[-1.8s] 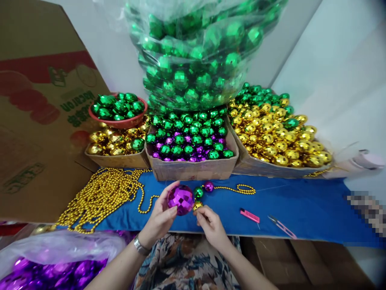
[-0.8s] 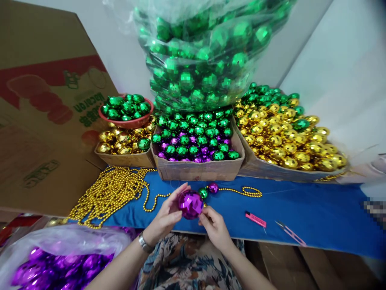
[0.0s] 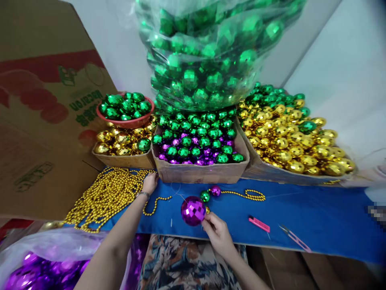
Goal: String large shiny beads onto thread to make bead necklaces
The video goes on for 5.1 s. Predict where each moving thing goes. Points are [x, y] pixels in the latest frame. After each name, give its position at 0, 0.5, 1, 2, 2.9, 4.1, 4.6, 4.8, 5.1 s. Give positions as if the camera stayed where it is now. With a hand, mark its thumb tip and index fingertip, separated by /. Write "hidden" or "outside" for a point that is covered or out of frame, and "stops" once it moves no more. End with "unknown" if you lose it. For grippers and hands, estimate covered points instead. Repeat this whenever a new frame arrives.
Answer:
large purple faceted bead: [193, 210] [187, 208] [190, 207] [196, 215] [192, 196] [189, 200] stops
long threaded needle: [183, 198] [177, 199] [179, 199] hidden outside hidden hidden [263, 180] [235, 184]
small gold spacer bead: hidden [170, 191] [173, 193] hidden hidden [200, 210] stops
left hand: [161, 173]/[159, 173] [171, 189]/[172, 188] [174, 192]/[175, 190] [191, 210]/[192, 200] [195, 201]/[198, 193] [181, 192]/[189, 182] [156, 153]/[157, 150] [148, 144]/[143, 136] [143, 141]/[138, 137]
right hand: [203, 219]/[201, 224] [201, 217]/[196, 220] [204, 218]/[199, 221] [198, 212]/[193, 211] outside [328, 192]/[317, 186] unknown

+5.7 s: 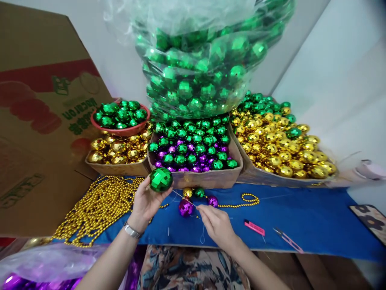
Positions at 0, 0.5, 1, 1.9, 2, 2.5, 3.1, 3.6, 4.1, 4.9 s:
large green faceted bead: [161, 180] [164, 181] [168, 188] [183, 202] [183, 203] [185, 206] [184, 206] [159, 183] [129, 155] hidden
long threaded needle: [186, 199] [187, 199] [193, 195] [198, 207] [198, 209] [200, 211] [198, 211] [193, 199] [193, 199] [196, 194]
left hand: [150, 176]/[158, 173] [157, 180]/[160, 173] [175, 196]/[170, 177] [189, 218]/[176, 183] [189, 221]/[176, 184] [190, 225]/[176, 186] [189, 222]/[176, 187] [162, 187]/[154, 170] [137, 157]/[122, 147] [167, 132]/[162, 118]
right hand: [202, 213]/[195, 209] [206, 213]/[199, 210] [213, 208]/[208, 203] [207, 213]/[200, 211] [207, 214]/[200, 213] [208, 215]/[201, 214] [207, 215]/[200, 215] [209, 210]/[201, 211] [210, 210]/[202, 211] [210, 205]/[204, 206]

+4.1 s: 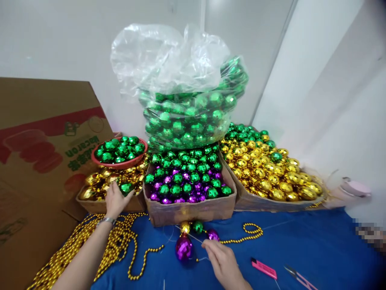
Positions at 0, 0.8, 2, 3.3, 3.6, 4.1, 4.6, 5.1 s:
large green faceted bead: hidden hidden [176, 223] [189, 239] [190, 240] [191, 251] [195, 249] [187, 253]
long threaded needle: [191, 235] [193, 229] [202, 230] [206, 245] [205, 250] [204, 260] [185, 240] [175, 245]
left hand: [134, 190]/[119, 181] [163, 163]/[159, 150] [171, 228]/[175, 210] [191, 252]/[190, 222] [191, 254]/[191, 223] [184, 264]/[186, 233] [153, 219]/[151, 220] [166, 238]/[167, 233]
right hand: [209, 248]/[201, 249] [209, 241]/[203, 243] [222, 237]/[214, 233] [214, 251]/[207, 252] [211, 252]/[206, 259] [205, 260]/[206, 273] [209, 259]/[208, 272] [206, 265]/[201, 271]

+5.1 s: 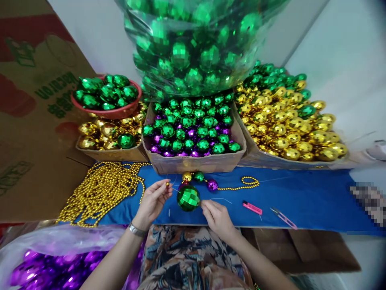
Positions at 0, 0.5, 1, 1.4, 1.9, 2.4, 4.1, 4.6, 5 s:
large green faceted bead: [188, 198] [192, 199] [199, 205] [198, 209] [198, 209] [197, 207] [182, 184] [174, 180] [174, 180]
large gold faceted bead: hidden hidden hidden hidden hidden hidden hidden [99, 134] [120, 151]
partly strung necklace with gold chain: [212, 185] [212, 185] [212, 185] [212, 185] [212, 185] [212, 185] [238, 181] stops
long threaded needle: [177, 190] [180, 192] [192, 198] [196, 200] [195, 198] [200, 187] hidden [246, 177] [183, 181]
left hand: [167, 185]/[168, 181] [172, 188]/[172, 185] [193, 205]/[194, 205] [196, 202]/[198, 202] [196, 205]/[198, 205] [201, 215]/[200, 193] [184, 195]/[186, 183] [113, 132]/[98, 125] unknown
right hand: [204, 206]/[200, 209] [208, 207]/[203, 210] [214, 208]/[208, 198] [200, 204]/[196, 202] [197, 203]/[191, 202] [202, 199]/[197, 200] unknown

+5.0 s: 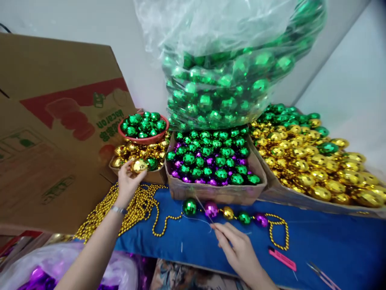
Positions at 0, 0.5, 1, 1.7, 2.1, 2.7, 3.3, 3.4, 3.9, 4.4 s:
large gold faceted bead: [145, 171] [177, 203] [176, 204] [195, 218] [195, 221] [207, 228] [204, 228] [206, 228] [207, 229] [214, 238]
long threaded needle: [204, 209] [197, 221] [200, 223] [208, 230] [208, 232] [219, 236] [190, 217] [191, 216] [193, 219] [204, 228]
right hand: [219, 231]/[210, 225] [216, 240]/[207, 235] [222, 241]/[213, 234] [218, 240]/[210, 235] [218, 242]/[210, 236] [222, 240]/[216, 240] [219, 241]/[213, 243] [219, 242]/[214, 243] [222, 242]/[217, 244] [220, 238]/[215, 229]

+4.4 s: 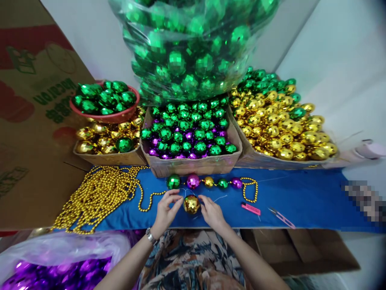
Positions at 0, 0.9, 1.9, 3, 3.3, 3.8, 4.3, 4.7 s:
large green faceted bead: [124, 145] [124, 145] [143, 162] [175, 188] [175, 188] [174, 189] stops
large gold faceted bead: [192, 205] [187, 205] [182, 203] stops
long threaded needle: [186, 198] hidden [171, 191] [189, 200] stops
left hand: [182, 199]/[183, 199] [191, 208]/[196, 194] [134, 159]/[137, 157] [182, 199]/[167, 177] [182, 200]/[166, 178] [181, 200]/[165, 180] [180, 200]/[164, 180] [170, 195]/[166, 179]

